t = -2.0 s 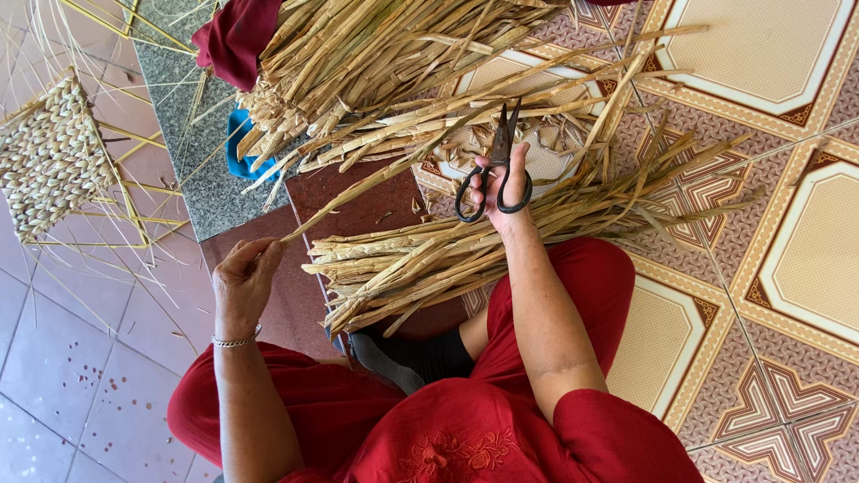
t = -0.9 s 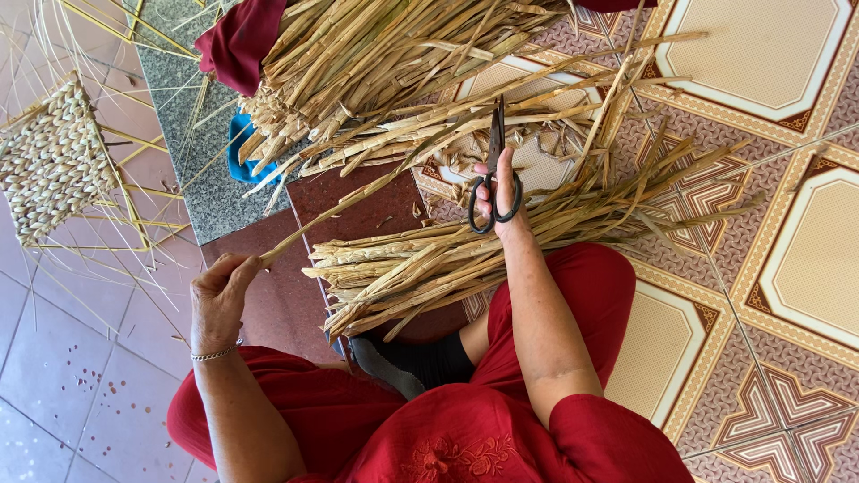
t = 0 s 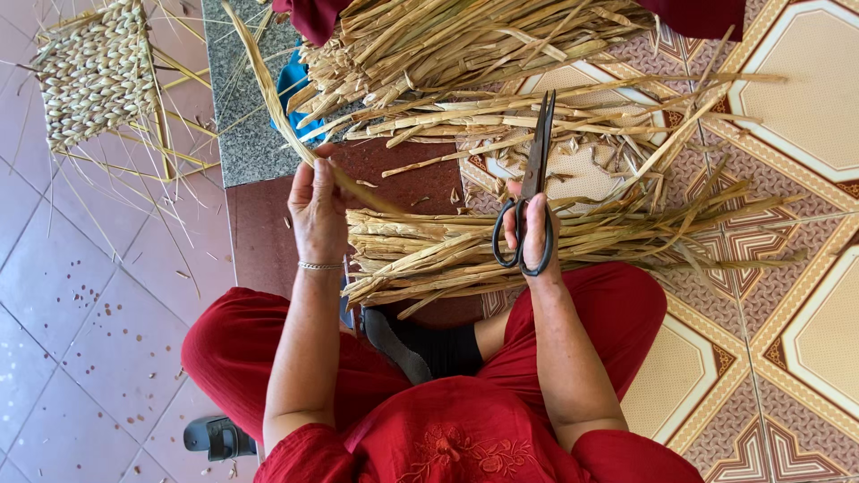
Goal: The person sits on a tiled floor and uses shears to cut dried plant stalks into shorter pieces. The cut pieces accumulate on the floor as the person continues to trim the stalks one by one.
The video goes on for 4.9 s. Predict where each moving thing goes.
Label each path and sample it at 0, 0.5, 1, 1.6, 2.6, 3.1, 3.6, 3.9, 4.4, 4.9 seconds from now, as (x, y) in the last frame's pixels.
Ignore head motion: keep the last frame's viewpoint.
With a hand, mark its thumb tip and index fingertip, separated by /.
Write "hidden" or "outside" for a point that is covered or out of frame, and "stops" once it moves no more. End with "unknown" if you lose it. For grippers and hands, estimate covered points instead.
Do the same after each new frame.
black metal shears: (533, 185) (507, 212) (523, 210) (510, 221) (505, 221) (558, 201) (546, 207) (559, 214) (527, 229) (546, 235)
dried stalk with pale tip: (306, 152) (378, 193) (443, 218) (418, 218) (403, 225) (409, 126) (458, 142) (461, 229) hidden hidden
left hand: (320, 163)/(330, 148) (390, 192)/(398, 188) (457, 221)/(463, 253) (489, 180)/(478, 158) (485, 177)/(485, 176) (420, 127)/(421, 123) (339, 182)/(344, 184) (362, 206)/(351, 200) (469, 217)/(473, 201) (480, 196)/(487, 182)
right hand: (542, 197)/(511, 186) (513, 238)/(497, 207) (509, 229)/(515, 204) (501, 240)/(505, 213) (498, 244)/(504, 218) (566, 209)/(532, 209) (554, 205)/(519, 212) (567, 209)/(534, 212) (543, 221)/(508, 227) (563, 229)/(527, 226)

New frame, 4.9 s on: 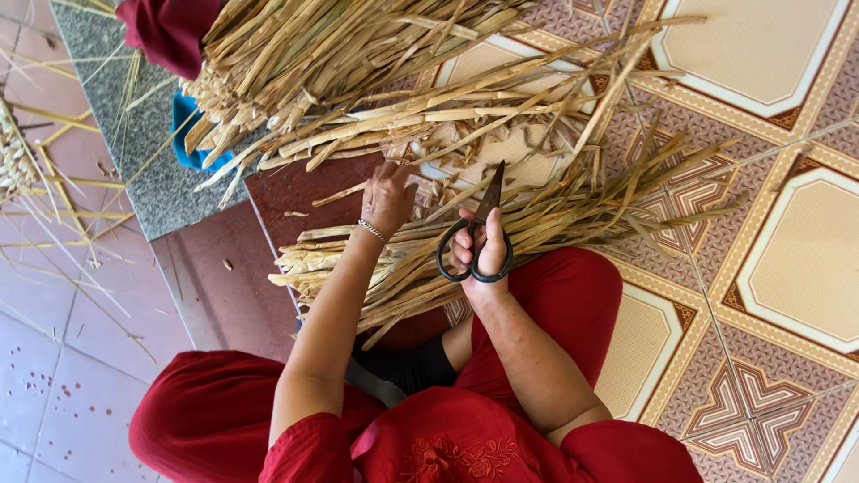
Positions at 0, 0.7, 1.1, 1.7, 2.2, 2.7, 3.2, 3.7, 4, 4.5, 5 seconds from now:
black metal shears: (483, 219) (471, 194) (463, 172) (440, 189) (441, 183) (453, 168) (462, 171) (586, 185) (530, 176) (477, 177) (489, 178)
thin dried stalk: (427, 158) (355, 145) (326, 184) (277, 170) (269, 171) (308, 192) (291, 176) (372, 191) (437, 185) hidden hidden
long dried stalk: hidden hidden hidden hidden hidden hidden hidden hidden hidden (403, 86) (401, 122)
left hand: (412, 187)/(417, 171) (321, 168)/(325, 158) (296, 202)/(296, 191) (242, 219)/(241, 212) (238, 227)/(241, 217) (232, 257)/(233, 247) (222, 254)/(225, 244) (355, 215)/(353, 198) (416, 222)/(415, 210) (347, 130)/(335, 107) (337, 173)/(334, 158)
right hand: (499, 210)/(463, 214) (496, 192)/(443, 198) (504, 162)/(433, 174) (463, 170)/(417, 198) (473, 171)/(419, 193) (483, 156)/(428, 175) (482, 161)/(437, 175) (584, 210)/(562, 154) (533, 197)/(509, 163) (485, 184)/(457, 179) (510, 180)/(468, 179)

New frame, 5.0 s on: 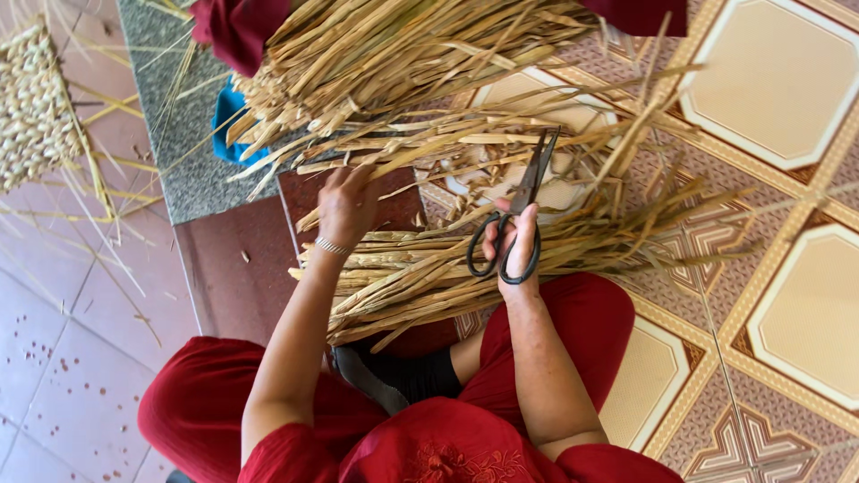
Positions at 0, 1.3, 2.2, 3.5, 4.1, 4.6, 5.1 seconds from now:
black metal shears: (518, 204) (559, 174) (633, 206) (523, 190) (497, 194) (523, 188) (534, 153)
long dried stalk: (443, 142) (397, 177) (482, 186) (448, 200) stops
pair of broad dried stalks: hidden hidden hidden (438, 70) (409, 107) (400, 124) (380, 169)
left hand: (372, 184)/(371, 169) (226, 267)/(225, 254) (388, 227)/(382, 221) (343, 124)/(342, 110) (304, 189)/(297, 169) (289, 211)/(285, 190) (250, 241)/(248, 220)
right hand: (539, 208)/(496, 202) (594, 168)/(537, 170) (655, 213)/(617, 180) (546, 178)/(501, 186) (522, 192)/(475, 194) (542, 185)/(496, 188) (565, 149)/(510, 155)

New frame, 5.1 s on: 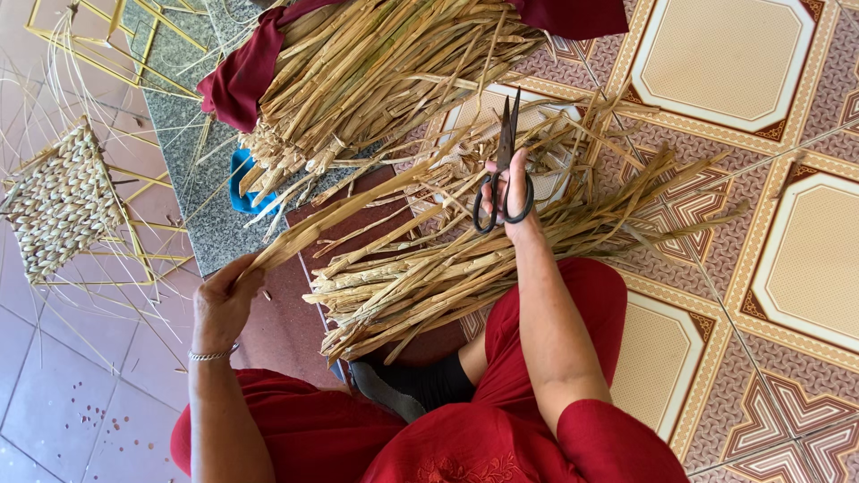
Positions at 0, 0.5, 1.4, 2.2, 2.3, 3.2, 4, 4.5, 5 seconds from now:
black metal shears: (505, 162) (497, 162) (487, 173) (583, 141) (617, 144) (518, 214) (525, 217) (559, 206) (567, 206)
pair of broad dried stalks: (369, 197) (359, 241) (346, 234) (389, 209) (412, 195) (394, 227) (387, 273) (368, 264) (368, 264)
left hand: (260, 274)/(257, 256) (232, 297)/(236, 285) (204, 300)/(211, 289) (280, 279)/(288, 272) (299, 267)/(306, 264) (496, 162)/(497, 147) (487, 183)/(491, 176) (405, 229)/(397, 211) (391, 218)/(384, 217)
right hand: (528, 152)/(487, 169) (506, 145)/(490, 177) (484, 162)/(483, 188) (578, 146)/(562, 146) (608, 152)/(590, 148) (509, 246)/(508, 209) (529, 233)/(506, 218) (542, 218)/(539, 212) (553, 211)/(549, 206)

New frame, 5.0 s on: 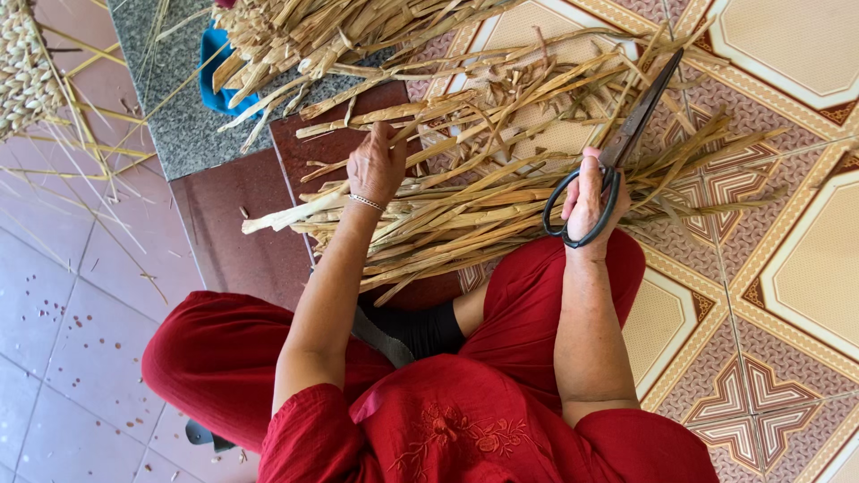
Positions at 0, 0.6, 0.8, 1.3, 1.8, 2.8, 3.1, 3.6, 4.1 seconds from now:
black metal shears: (609, 156) (632, 163) (589, 150) (584, 151) (608, 148) (563, 140) (564, 134) (570, 107) (573, 97)
small bunch of dried stalks: hidden hidden hidden hidden hidden (443, 30) (476, 11) (443, 36) (442, 91)
left hand: (398, 138)/(390, 137) (476, 168)/(472, 162) (499, 200)/(502, 186) (478, 141)/(475, 121) (488, 114)/(485, 113) (416, 86)/(413, 70) (417, 68)/(415, 71) (370, 108)/(361, 101) (369, 150)/(364, 141)
right hand: (592, 159)/(587, 152) (621, 157)/(611, 147) (586, 157)/(562, 146) (584, 145)/(559, 152) (599, 139)/(576, 151) (550, 138)/(536, 143) (540, 141)/(544, 130) (588, 111)/(545, 105) (587, 99)/(543, 106)

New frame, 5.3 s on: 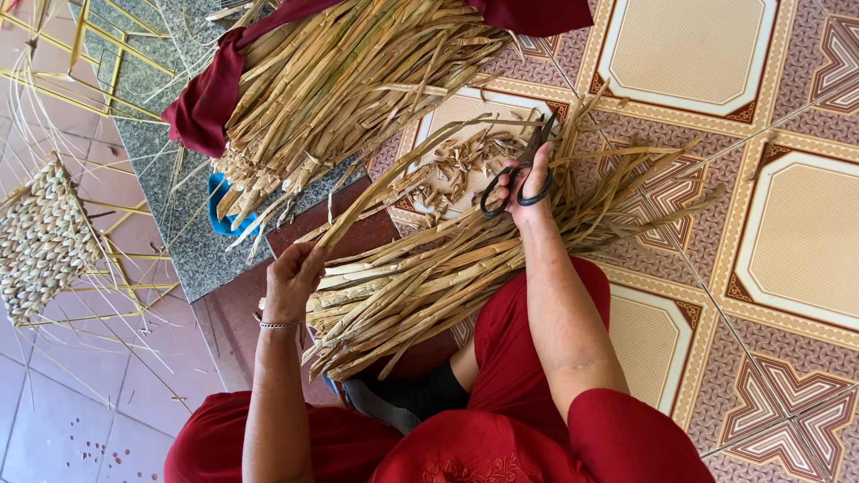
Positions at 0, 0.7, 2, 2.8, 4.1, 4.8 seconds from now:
black metal shears: (525, 161) (511, 154) (452, 207) (443, 213) (503, 189) (481, 185)
small bunch of dried stalks: (376, 188) (251, 211) (351, 255) (351, 256) (233, 244) (400, 247)
left hand: (320, 251)/(324, 250) (247, 200)/(265, 194) (354, 243)/(358, 237) (346, 245)/(362, 233) (281, 225)/(271, 214) (399, 272)/(414, 239)
right hand: (554, 145)/(508, 165) (524, 156)/(492, 162) (454, 218)/(439, 211) (445, 231)/(432, 217) (511, 200)/(483, 196) (485, 194)/(463, 190)

